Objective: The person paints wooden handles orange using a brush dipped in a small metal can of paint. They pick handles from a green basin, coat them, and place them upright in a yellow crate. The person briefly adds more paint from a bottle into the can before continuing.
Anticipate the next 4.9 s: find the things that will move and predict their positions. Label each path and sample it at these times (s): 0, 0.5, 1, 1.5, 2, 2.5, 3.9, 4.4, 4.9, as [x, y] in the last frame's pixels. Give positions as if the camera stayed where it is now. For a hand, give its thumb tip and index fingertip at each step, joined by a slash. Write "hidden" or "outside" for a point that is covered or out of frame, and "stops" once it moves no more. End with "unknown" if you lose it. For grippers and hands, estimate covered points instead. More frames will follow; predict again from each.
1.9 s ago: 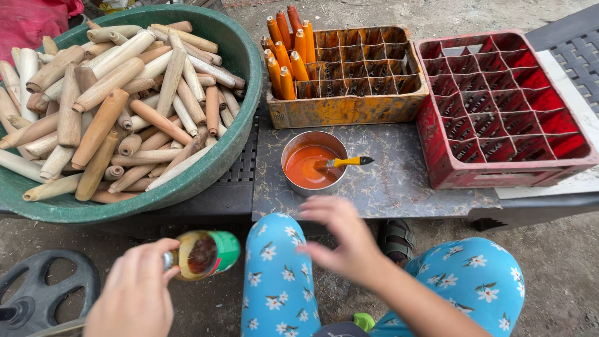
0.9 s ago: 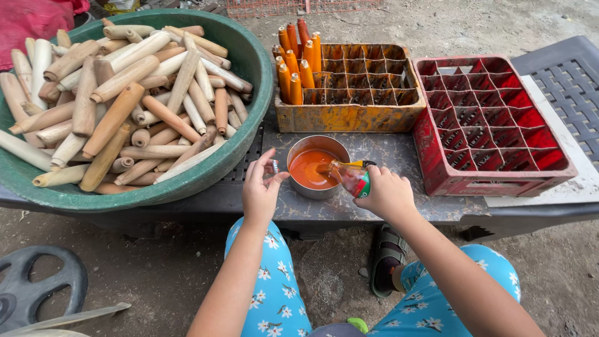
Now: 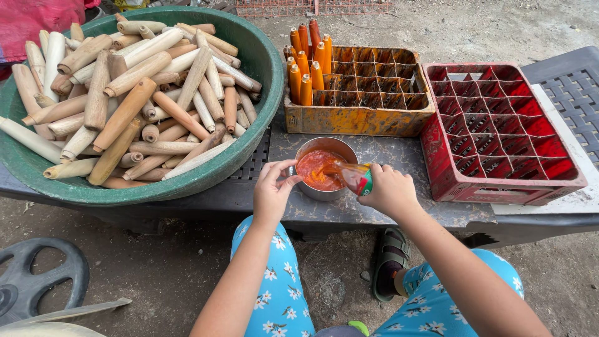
glass bottle with green and red label: [357, 179] [349, 175] [350, 171] [345, 180] [334, 176] [329, 186] [231, 250] hidden hidden
small silver bottle cap: [290, 171] [309, 148] [347, 131] [351, 134] [335, 136] hidden [220, 239] hidden hidden
left hand: [301, 177]/[296, 162] [316, 155]/[311, 134] [349, 140]/[347, 117] [356, 146]/[354, 125] [339, 150]/[347, 121] [380, 148]/[381, 102] [224, 243]/[222, 235] [233, 230]/[232, 225] [240, 230]/[232, 222]
right hand: [361, 201]/[375, 171] [339, 194]/[358, 158] [338, 188]/[357, 152] [331, 196]/[346, 161] [322, 195]/[335, 153] [314, 198]/[332, 151] [359, 140]/[359, 133] [375, 149]/[376, 142] [375, 147]/[376, 139]

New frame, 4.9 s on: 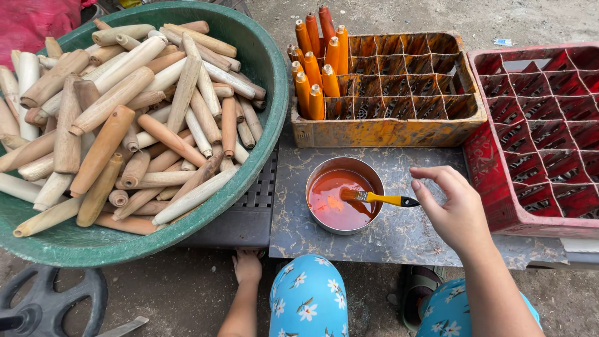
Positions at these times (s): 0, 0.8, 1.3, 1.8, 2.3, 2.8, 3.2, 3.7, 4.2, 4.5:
yellow paintbrush with black tip: [377, 198] [377, 198] [377, 198] [377, 198] [363, 197] [364, 188] [369, 193] [377, 180] [358, 191] [358, 187]
reddish tan wooden handle: [172, 141] [172, 141] [172, 141] [172, 141] [156, 134] [160, 112] [311, 199] [316, 185] [314, 183] [316, 179]
left hand: [254, 249]/[246, 240] [261, 228]/[246, 220] [245, 227]/[232, 227] [193, 250]/[208, 232] [199, 148]/[183, 152] [174, 117]/[183, 118] [310, 189]/[294, 171] [286, 172]/[292, 167] stops
right hand: [415, 184]/[416, 172] [418, 189]/[420, 176] [405, 183]/[405, 172] [394, 202]/[407, 181] [374, 198]/[379, 187] [369, 198]/[368, 187] [374, 199]/[375, 189] [411, 177]/[398, 177] [378, 190]/[372, 186] [375, 187]/[377, 183]

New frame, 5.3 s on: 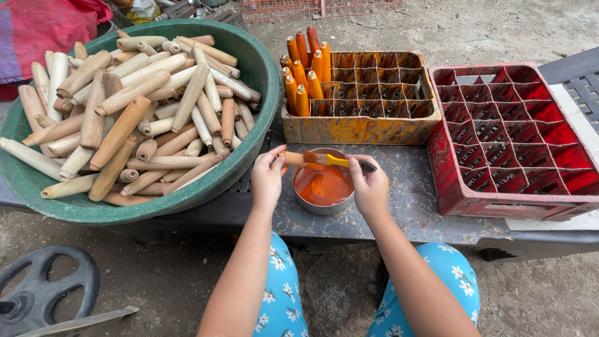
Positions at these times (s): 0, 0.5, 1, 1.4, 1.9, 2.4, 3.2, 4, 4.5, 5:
yellow paintbrush with black tip: [337, 161] [345, 161] [353, 160] [344, 162] [340, 171] [347, 147] [356, 147] [347, 151] [344, 157] [350, 152]
reddish tan wooden handle: [301, 160] [307, 160] [307, 159] [308, 159] [294, 163] [309, 159] [316, 157] [322, 155] [316, 146] [322, 147]
left hand: [282, 154]/[286, 147] [282, 154]/[287, 146] [277, 152]/[283, 143] [279, 154]/[282, 142] [273, 155]/[275, 146] [289, 149]/[291, 142] [295, 149]/[294, 142] [291, 146]/[292, 140] stops
right hand: [353, 161]/[348, 159] [356, 160]/[356, 159] [370, 154]/[365, 156] [352, 154]/[354, 155] [344, 162]/[348, 163] [375, 143]/[363, 143] [382, 144]/[373, 144] [373, 147]/[365, 147] [353, 162]/[353, 157] [365, 152]/[361, 148]

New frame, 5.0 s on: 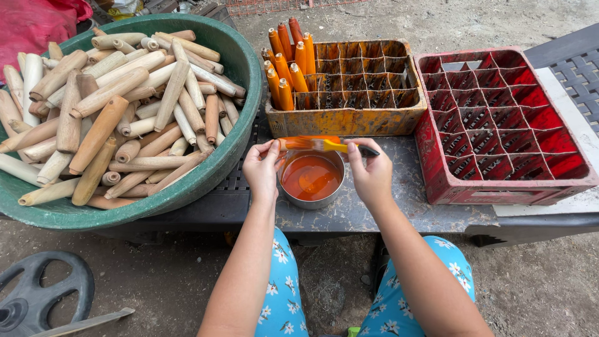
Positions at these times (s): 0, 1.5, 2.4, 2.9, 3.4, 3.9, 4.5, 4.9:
yellow paintbrush with black tip: [336, 146] [344, 147] [327, 159] [331, 167] [340, 160] [340, 155] [335, 169] [338, 165]
reddish tan wooden handle: [309, 142] [297, 144] [297, 161] [299, 166] [300, 166] [301, 166] [302, 167] [306, 163]
left hand: [275, 142]/[276, 143] [261, 141]/[262, 144] [281, 143]/[273, 154] [287, 144]/[273, 153] [291, 146]/[278, 148] [300, 149]/[283, 153] [306, 152]/[293, 150] [312, 145]/[294, 148]
right hand: [350, 146]/[346, 142] [355, 145]/[354, 144] [341, 154]/[340, 156] [341, 160]/[344, 162] [350, 151]/[351, 154] [353, 149]/[351, 152] [343, 158]/[347, 160] [348, 157]/[351, 160]

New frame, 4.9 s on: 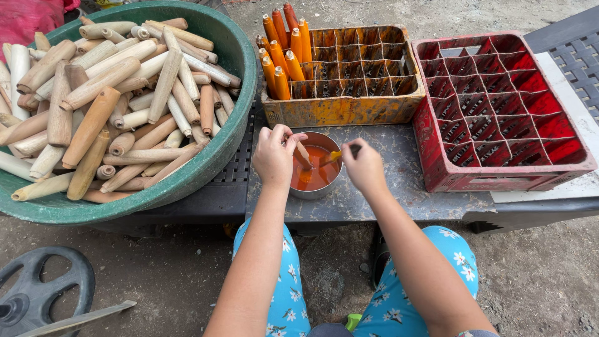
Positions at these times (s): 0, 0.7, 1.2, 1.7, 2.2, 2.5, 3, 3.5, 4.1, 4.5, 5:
yellow paintbrush with black tip: [334, 155] [330, 149] [337, 151] [338, 133] [335, 137] [336, 138] [336, 138] [331, 147] [338, 140] [339, 140] [334, 156]
left hand: [306, 136]/[289, 139] [289, 132]/[285, 131] [287, 132]/[283, 131] [288, 135]/[284, 132] [285, 135]/[281, 133] [287, 136]/[282, 134] [286, 138]/[282, 137] [284, 139]/[284, 134] [282, 139]/[277, 134] stops
right hand: [344, 147]/[346, 151] [341, 143]/[340, 146] [351, 139]/[348, 143] [364, 128]/[355, 129] [359, 131]/[352, 133] [358, 131]/[353, 133] [361, 131]/[354, 134] [346, 138]/[343, 140] [357, 135]/[352, 138] [356, 135]/[352, 137] [340, 149]/[344, 150]

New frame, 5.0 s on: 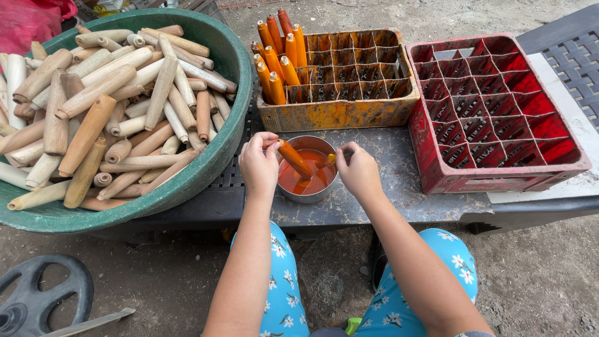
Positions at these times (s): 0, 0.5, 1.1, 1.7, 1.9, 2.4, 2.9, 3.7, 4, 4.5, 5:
yellow paintbrush with black tip: [331, 158] [326, 153] [326, 157] [342, 139] [334, 145] [321, 167] [326, 159] [328, 156] [328, 155] [327, 153] [330, 147]
reddish tan wooden handle: [295, 159] [294, 159] [295, 163] [299, 163] [299, 163] [291, 160] [287, 154] [288, 143] [279, 149] [281, 119] [294, 81]
left hand: [278, 143]/[274, 139] [278, 141]/[276, 136] [278, 142]/[276, 132] [287, 142]/[283, 131] [286, 143]/[279, 132] [273, 142]/[270, 138] [278, 128]/[269, 132] [271, 113]/[257, 119] [271, 120]/[256, 126] [273, 81]/[260, 84] [295, 50]/[284, 49]
right hand: [337, 152]/[341, 153] [340, 142]/[338, 146] [334, 151]/[337, 152] [366, 131]/[359, 135] [356, 137]/[351, 141] [329, 158]/[334, 159] [333, 150]/[336, 152] [334, 149]/[336, 150] [334, 149]/[337, 150] [332, 147]/[335, 149] [334, 142]/[338, 144]

